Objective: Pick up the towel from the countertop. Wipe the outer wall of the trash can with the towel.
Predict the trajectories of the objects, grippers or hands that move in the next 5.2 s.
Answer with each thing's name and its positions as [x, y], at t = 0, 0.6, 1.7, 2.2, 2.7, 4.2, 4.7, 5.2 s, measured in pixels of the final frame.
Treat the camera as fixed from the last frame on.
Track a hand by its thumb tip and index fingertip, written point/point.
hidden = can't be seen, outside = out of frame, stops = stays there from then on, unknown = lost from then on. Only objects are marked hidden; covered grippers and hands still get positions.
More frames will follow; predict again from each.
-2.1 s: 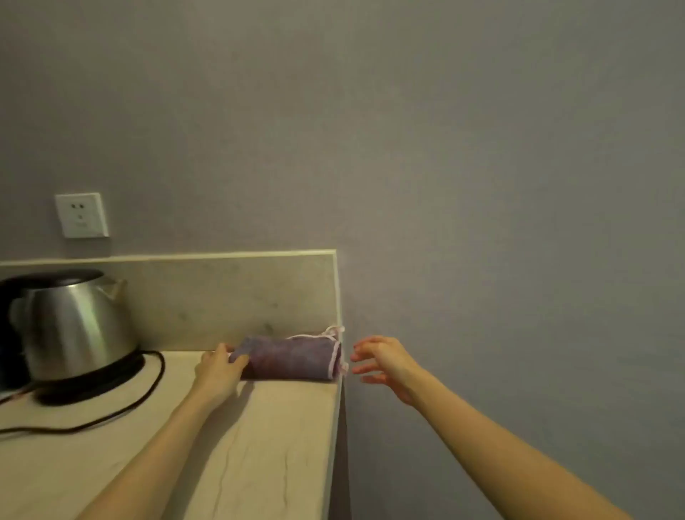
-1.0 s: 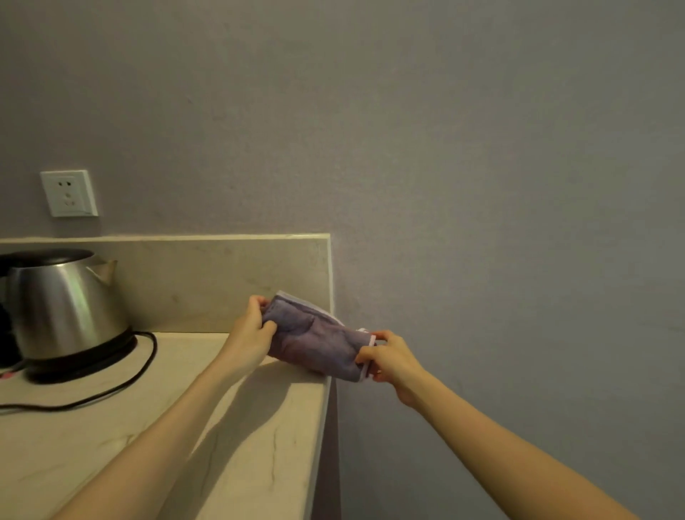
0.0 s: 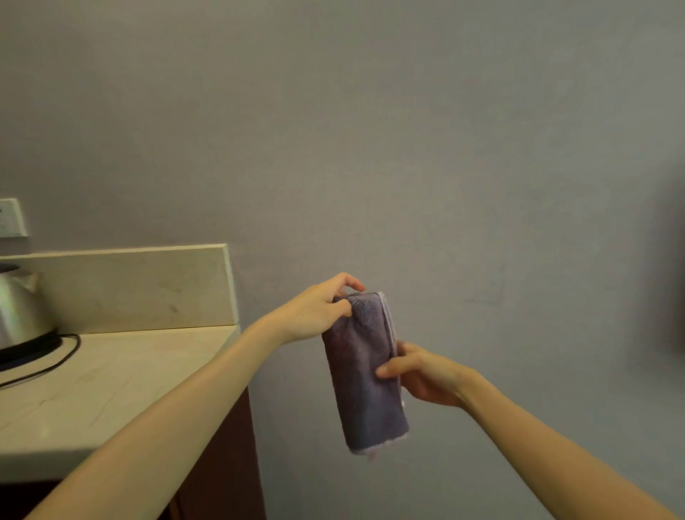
purple folded towel: [364, 372] [421, 378] [383, 511] outside outside outside outside outside
left hand: [349, 306]/[366, 293] [388, 327]/[370, 318] [363, 482]/[356, 462] outside outside outside outside outside
right hand: [375, 380]/[355, 357] [419, 340]/[408, 341] [381, 484]/[376, 488] outside outside outside outside outside

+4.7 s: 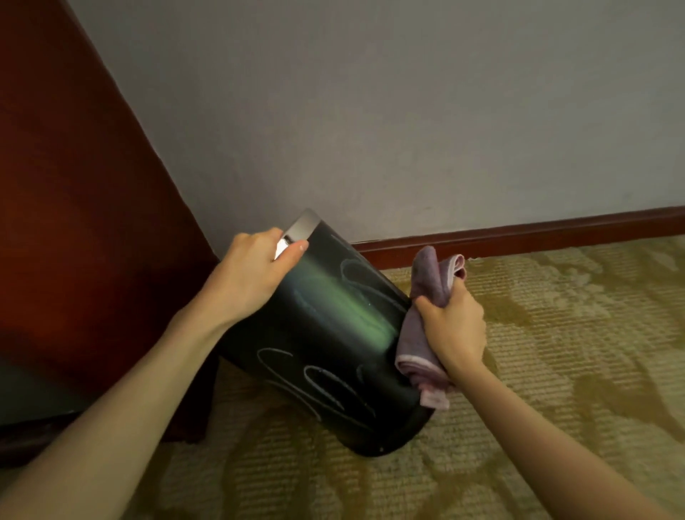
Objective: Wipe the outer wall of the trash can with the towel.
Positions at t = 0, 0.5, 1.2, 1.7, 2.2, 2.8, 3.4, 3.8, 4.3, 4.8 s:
purple folded towel: [428, 324] [424, 305] [395, 332] [400, 286] [395, 291] [379, 325] [389, 274] [402, 278] [381, 306] [360, 295]
black trash can with silver rim: [327, 338] [335, 346] [318, 328] [334, 344] [326, 341] [328, 331] [342, 345] [345, 342] [336, 334] [327, 335]
left hand: [301, 238]/[281, 264] [288, 243]/[272, 265] [279, 230]/[265, 260] [276, 251]/[261, 282] [267, 249]/[255, 278] [285, 241]/[268, 274] [294, 248]/[273, 282] [313, 246]/[294, 279] [302, 237]/[284, 265] [281, 238]/[266, 265]
right hand: [418, 297]/[437, 295] [413, 282]/[426, 281] [382, 310]/[408, 302] [381, 261]/[405, 260] [383, 264]/[403, 261] [365, 301]/[390, 296] [371, 250]/[392, 249] [386, 253]/[406, 251] [366, 281]/[394, 279] [343, 268]/[369, 265]

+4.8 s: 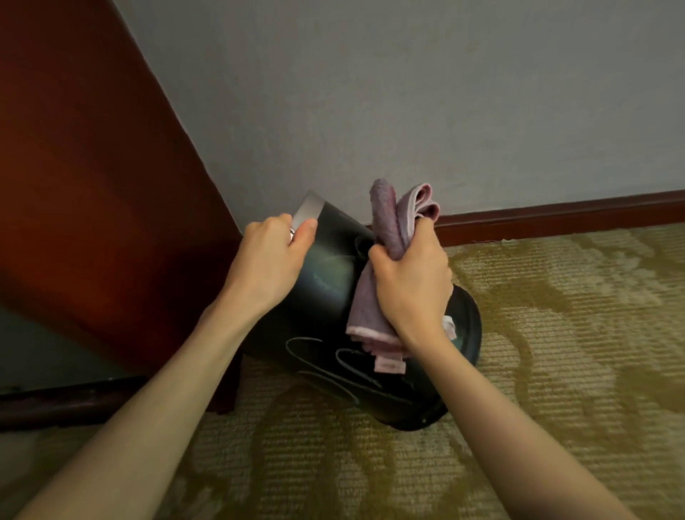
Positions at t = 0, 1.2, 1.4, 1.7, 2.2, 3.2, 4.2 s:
purple folded towel: [392, 272] [385, 255] [377, 282] [398, 267] [392, 232] [413, 268] [376, 209]
black trash can with silver rim: [351, 315] [348, 315] [356, 314] [364, 315] [359, 315] [377, 315] [354, 319]
left hand: [311, 211]/[294, 240] [302, 210]/[287, 239] [322, 208]/[306, 242] [339, 216]/[319, 247] [334, 235]/[312, 270] [376, 210]/[364, 244] [346, 221]/[334, 259]
right hand: [375, 244]/[402, 241] [375, 228]/[395, 223] [362, 264]/[392, 256] [389, 236]/[413, 231] [372, 209]/[395, 207] [405, 240]/[431, 243] [352, 192]/[374, 187]

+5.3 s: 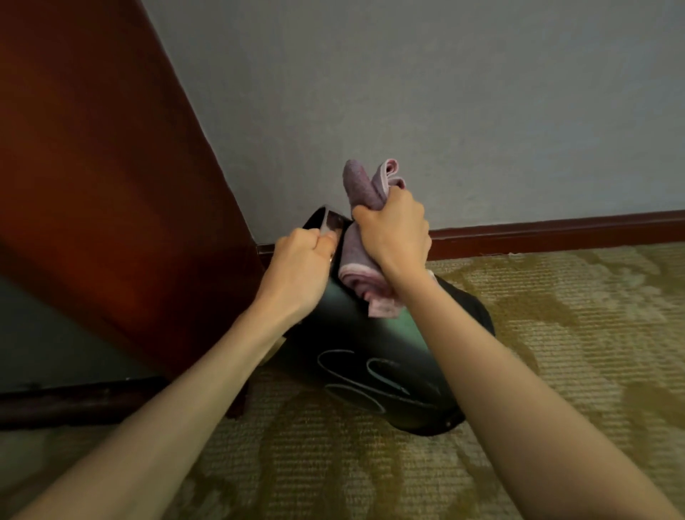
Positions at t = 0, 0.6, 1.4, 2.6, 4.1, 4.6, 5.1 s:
purple folded towel: [370, 237] [399, 230] [482, 303] [485, 324] [598, 417] [593, 398] [484, 338]
black trash can with silver rim: [369, 325] [381, 321] [389, 334] [383, 329] [509, 378] [458, 367] [367, 325]
left hand: [330, 227]/[322, 264] [350, 221]/[338, 254] [367, 231]/[352, 269] [352, 222]/[352, 241] [534, 423]/[482, 408] [476, 302]/[430, 341] [316, 231]/[304, 276]
right hand: [359, 204]/[378, 205] [383, 208]/[403, 207] [477, 275]/[493, 279] [474, 303]/[496, 299] [597, 383]/[605, 383] [595, 362]/[602, 360] [478, 310]/[489, 306]

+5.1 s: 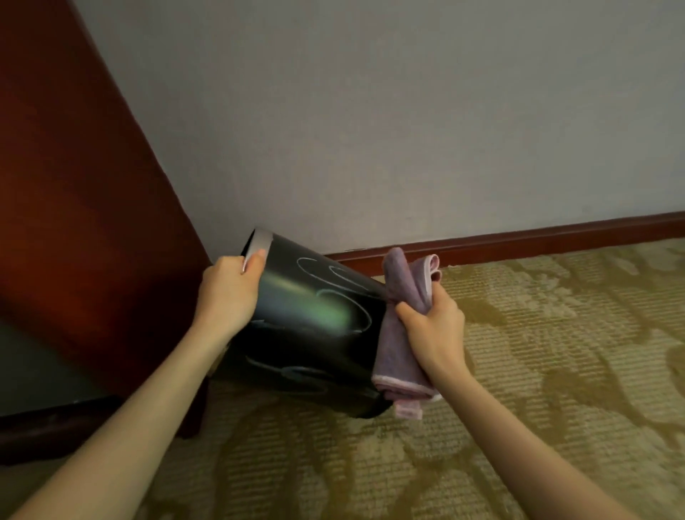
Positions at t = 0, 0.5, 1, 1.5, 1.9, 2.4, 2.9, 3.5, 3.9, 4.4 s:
purple folded towel: [406, 330] [377, 305] [382, 282] [347, 315] [371, 304] [386, 278] [366, 276] [352, 296] [365, 267] [359, 260]
black trash can with silver rim: [307, 327] [299, 316] [305, 315] [307, 312] [317, 311] [318, 312] [315, 312] [311, 316] [308, 316] [304, 316]
left hand: [257, 245]/[250, 286] [264, 234]/[252, 274] [254, 234]/[244, 269] [267, 227]/[256, 261] [285, 232]/[272, 271] [296, 245]/[279, 279] [277, 231]/[262, 269] [286, 240]/[270, 276] [292, 250]/[273, 291] [288, 243]/[270, 280]
right hand: [399, 307]/[408, 303] [368, 279]/[384, 278] [372, 259]/[388, 258] [335, 304]/[356, 297] [362, 275]/[378, 274] [368, 252]/[389, 254] [357, 250]/[373, 247] [342, 270]/[361, 267] [350, 239]/[364, 238] [348, 231]/[361, 229]

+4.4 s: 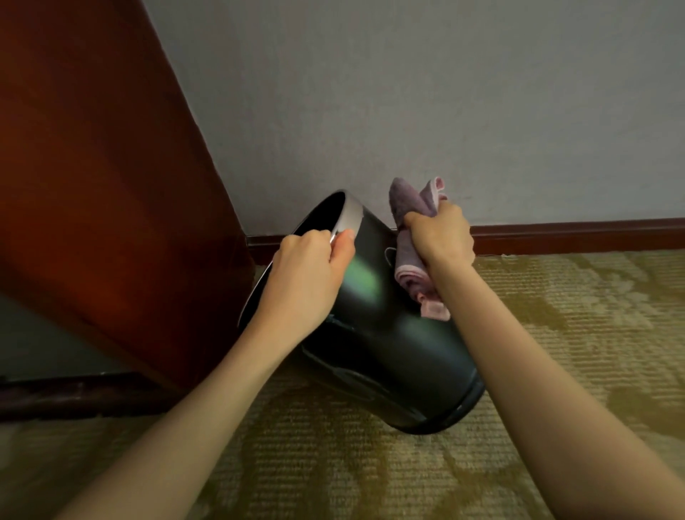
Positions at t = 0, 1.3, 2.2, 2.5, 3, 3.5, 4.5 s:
purple folded towel: [418, 247] [403, 232] [427, 291] [460, 319] [607, 410] [595, 435] [485, 350]
black trash can with silver rim: [363, 317] [370, 317] [369, 328] [386, 332] [463, 359] [502, 382] [383, 338]
left hand: [347, 225]/[324, 270] [362, 225]/[340, 269] [347, 228]/[324, 276] [383, 228]/[360, 272] [583, 338]/[557, 338] [565, 438]/[510, 400] [367, 208]/[346, 252]
right hand: [410, 212]/[423, 210] [393, 196]/[412, 193] [411, 263]/[435, 258] [449, 294]/[471, 282] [609, 375]/[620, 371] [604, 398]/[609, 398] [478, 319]/[490, 309]

